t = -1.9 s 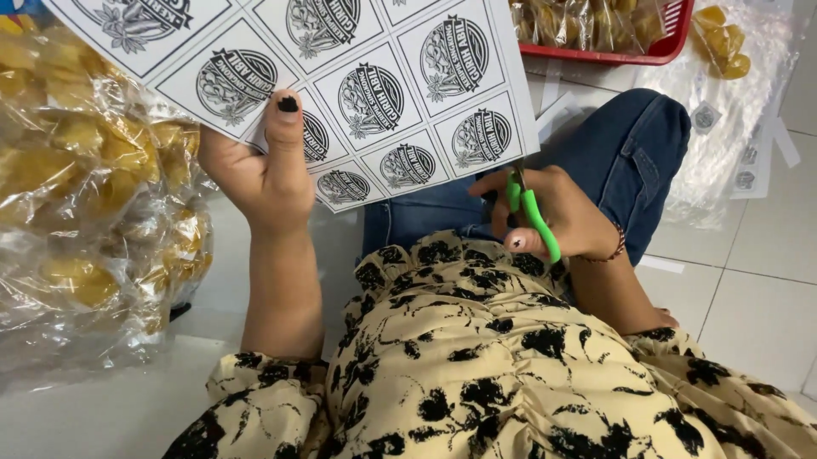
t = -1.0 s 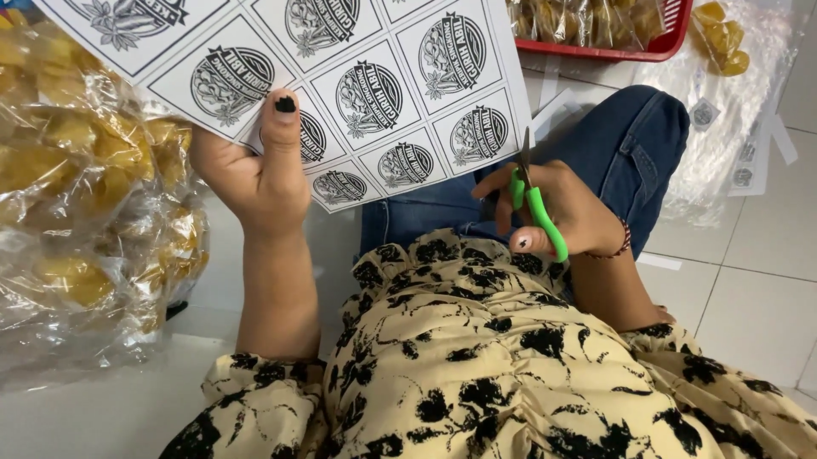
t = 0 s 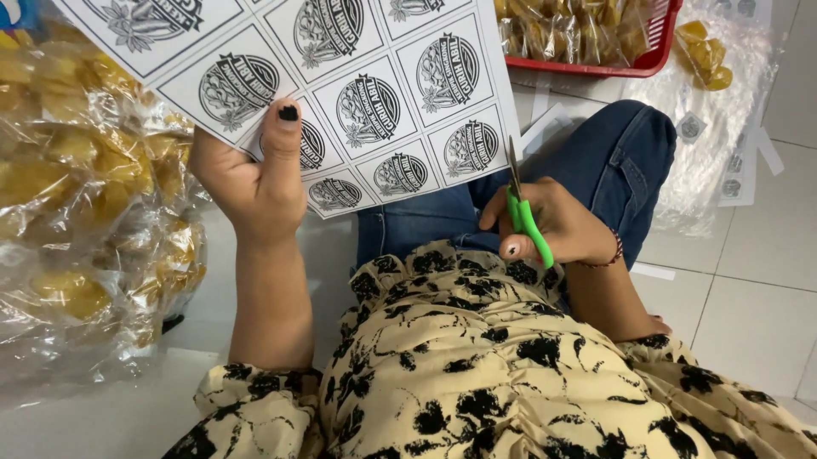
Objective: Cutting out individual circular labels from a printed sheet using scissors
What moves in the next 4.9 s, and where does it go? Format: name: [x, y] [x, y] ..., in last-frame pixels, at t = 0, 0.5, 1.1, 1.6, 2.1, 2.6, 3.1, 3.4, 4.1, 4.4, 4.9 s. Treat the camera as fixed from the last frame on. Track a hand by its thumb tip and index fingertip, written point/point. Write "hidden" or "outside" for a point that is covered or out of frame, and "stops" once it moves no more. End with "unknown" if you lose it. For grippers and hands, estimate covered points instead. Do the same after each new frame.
printed label sheet: [345, 74] [337, 60] [362, 76] [361, 77] [362, 81] [375, 82] [387, 84] [387, 86] [400, 91] [412, 93] [405, 92]
green-handled scissors: [518, 199] [516, 194] [524, 192] [521, 189] [518, 188] [524, 187] [529, 180] [528, 179] [535, 177] [544, 170] [534, 167]
left hand: [283, 109]/[272, 89] [287, 111]/[265, 87] [312, 119]/[293, 89] [311, 116]/[303, 102] [313, 119]/[303, 100] [323, 123]/[313, 104] [337, 125]/[328, 110] [335, 124]/[330, 108] [346, 133]/[340, 113] [359, 144]/[350, 129] [354, 143]/[342, 112]
right hand: [499, 248]/[489, 226] [492, 242]/[487, 233] [512, 247]/[485, 223] [499, 235]/[490, 220] [495, 236]/[491, 227] [505, 235]/[494, 226] [509, 228]/[495, 220] [503, 225]/[493, 221] [510, 224]/[503, 232] [526, 218]/[512, 227] [514, 210]/[519, 234]

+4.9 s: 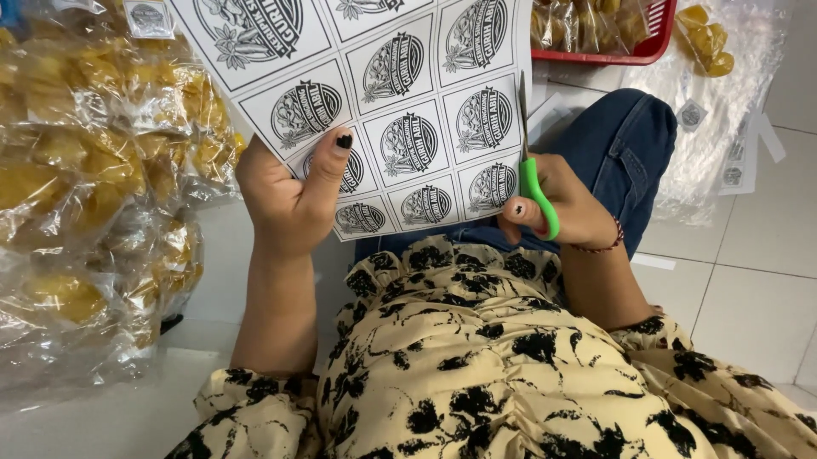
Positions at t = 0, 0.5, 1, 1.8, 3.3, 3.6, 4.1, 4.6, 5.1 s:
printed label sheet: [393, 87] [396, 89] [425, 100] [425, 107] [389, 126] [405, 131] stops
green-handled scissors: [527, 161] [525, 162] [547, 152] [542, 151] [529, 185] [544, 178] [546, 172] [541, 171] [538, 166]
left hand: [343, 140]/[329, 110] [343, 142]/[334, 114] [368, 150]/[359, 121] [368, 149]/[360, 123] [326, 135]/[278, 64] [350, 140]/[301, 68] [345, 165]/[326, 136] [346, 167]/[331, 147] [347, 164]/[327, 141]
right hand: [508, 205]/[514, 229] [498, 208]/[528, 234] [527, 196]/[508, 206] [518, 189]/[522, 219] [522, 243]/[490, 211] [532, 234]/[493, 189] [529, 222]/[492, 197] [522, 217]/[508, 208] [514, 210]/[520, 216]

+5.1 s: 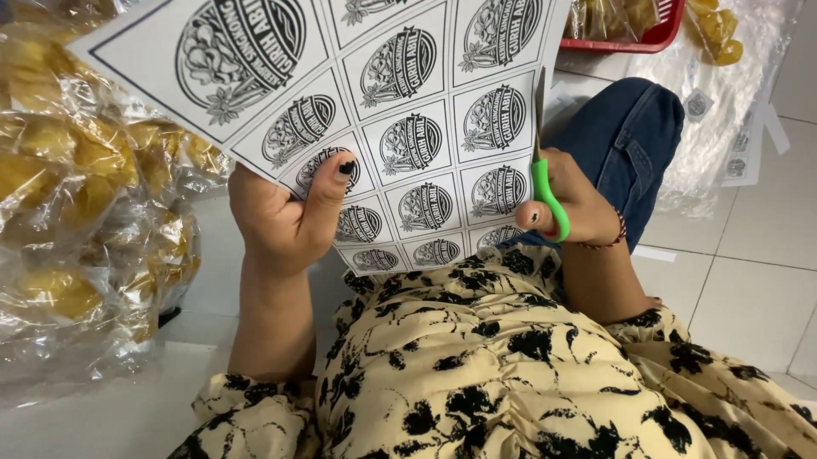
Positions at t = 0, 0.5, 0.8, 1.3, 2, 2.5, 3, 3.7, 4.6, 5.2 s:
printed label sheet: [403, 128] [402, 129] [415, 129] [413, 128] [415, 129] [402, 126] [417, 152] [421, 160] [435, 155] [430, 151]
green-handled scissors: [539, 162] [533, 161] [556, 151] [555, 142] [549, 141] [545, 162] [552, 164] [545, 152] [560, 138] [555, 137]
left hand: [342, 160]/[320, 136] [341, 161]/[320, 131] [352, 166]/[325, 129] [354, 165]/[330, 134] [356, 165]/[332, 133] [330, 148]/[326, 158] [346, 174]/[343, 155] [352, 174]/[349, 151] [360, 179]/[363, 163] [361, 175]/[359, 156]
right hand: [513, 207]/[520, 213] [511, 209]/[520, 220] [530, 209]/[497, 147] [532, 198]/[515, 170] [510, 191]/[544, 206] [523, 219]/[497, 178] [529, 222]/[498, 164] [527, 208]/[524, 194] [541, 199]/[499, 123] [522, 181]/[525, 180]

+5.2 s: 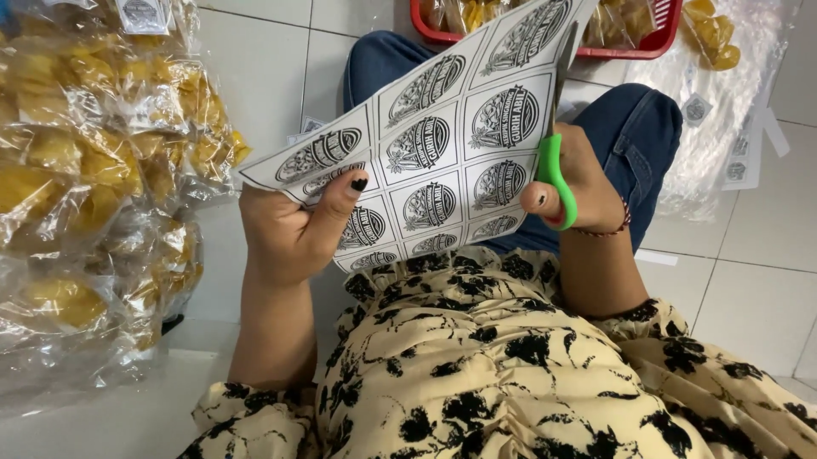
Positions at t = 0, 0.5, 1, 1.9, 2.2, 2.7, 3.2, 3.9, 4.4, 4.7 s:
printed label sheet: [424, 156] [419, 154] [419, 152] [426, 152] [430, 152] [429, 152] [418, 149] [432, 172] [437, 168] [325, 96]
green-handled scissors: [550, 138] [546, 138] [545, 137] [555, 128] [563, 122] [554, 122] [541, 144] [548, 137] [563, 116] [560, 140]
thin white paper strip: hidden hidden hidden hidden hidden hidden [569, 46] [561, 68] [514, 140] [497, 166]
left hand: [355, 180]/[352, 162] [354, 179]/[351, 160] [357, 178]/[357, 174] [370, 164]/[366, 182] [369, 168]/[369, 185] [369, 183]/[375, 167] [351, 169]/[353, 147] [370, 167]/[381, 164] [384, 150]/[383, 148] [217, 82]/[183, 94]
right hand: [517, 183]/[521, 182] [508, 184]/[531, 194] [506, 182]/[533, 191] [526, 181]/[502, 117] [539, 183]/[507, 110] [515, 157]/[538, 187] [512, 196]/[532, 213] [516, 176]/[505, 176] [519, 139]/[535, 169] [513, 178]/[513, 169]

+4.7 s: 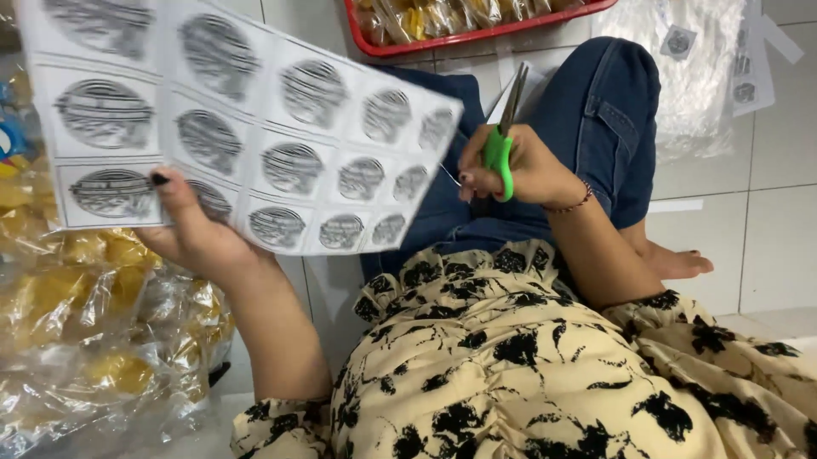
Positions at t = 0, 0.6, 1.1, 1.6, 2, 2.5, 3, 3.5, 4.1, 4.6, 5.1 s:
printed label sheet: [274, 156] [352, 135] [382, 135] [383, 117] [381, 116] [274, 139] [313, 148] [329, 143] [320, 146] [327, 142] [327, 141]
green-handled scissors: [502, 135] [473, 121] [484, 106] [491, 73] [495, 61] [445, 203] [434, 214] [436, 210] [432, 208] [433, 207] [436, 203]
thin white paper strip: [449, 175] [467, 191] [477, 189] [468, 200] [462, 202] [415, 164] hidden hidden hidden hidden hidden
left hand: [169, 178]/[154, 190] [355, 175]/[345, 166] [349, 182]/[338, 170] [391, 169]/[412, 161] [409, 160]/[418, 150] [314, 167]/[322, 159] [358, 201]/[373, 187] [381, 179]/[402, 197] [374, 181]/[394, 196] [383, 178]/[395, 194] [387, 175]/[397, 200]
right hand: [467, 182]/[466, 173] [458, 119]/[443, 133] [460, 132]/[460, 124] [462, 114]/[448, 79] [467, 108]/[453, 71] [433, 250]/[420, 224] [429, 264]/[403, 239] [431, 259]/[399, 236] [434, 255]/[398, 242] [429, 250]/[412, 249] [428, 243]/[425, 252]

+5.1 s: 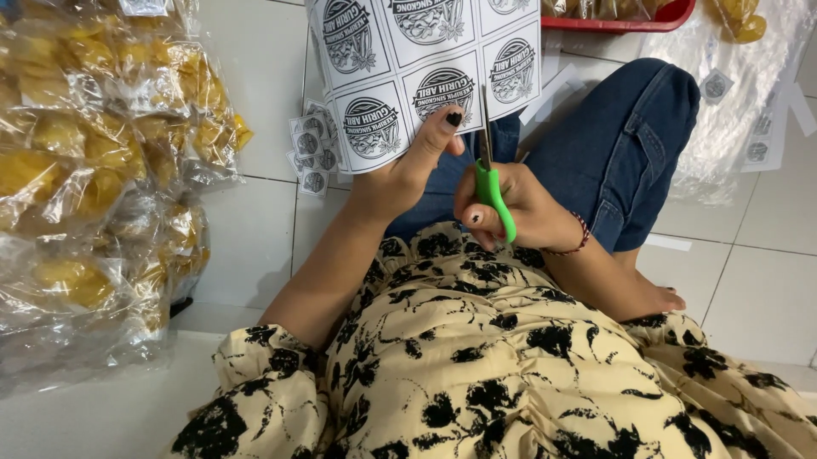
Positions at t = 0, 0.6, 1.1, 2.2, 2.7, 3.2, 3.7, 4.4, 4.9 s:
printed label sheet: [408, 61] [427, 69] [418, 70] [413, 71] [392, 73] [366, 81] [387, 54] [405, 63] [478, 89]
green-handled scissors: [488, 170] [508, 159] [504, 158] [512, 149] [507, 147] [503, 147] [517, 188] [527, 171] [558, 155]
left hand: [465, 119]/[461, 151] [471, 144]/[486, 181] [467, 138]/[461, 182] [474, 169]/[488, 153] [466, 161]/[499, 162] [460, 158]/[504, 162] [438, 134]/[442, 112] [467, 154]/[454, 184] [492, 190]/[522, 181]
right hand: [468, 209]/[460, 218] [498, 210]/[466, 202] [487, 205]/[476, 209] [484, 198]/[496, 226] [471, 194]/[502, 232] [468, 187]/[509, 229] [515, 237]/[488, 231] [548, 217]/[488, 225] [565, 206]/[489, 176]

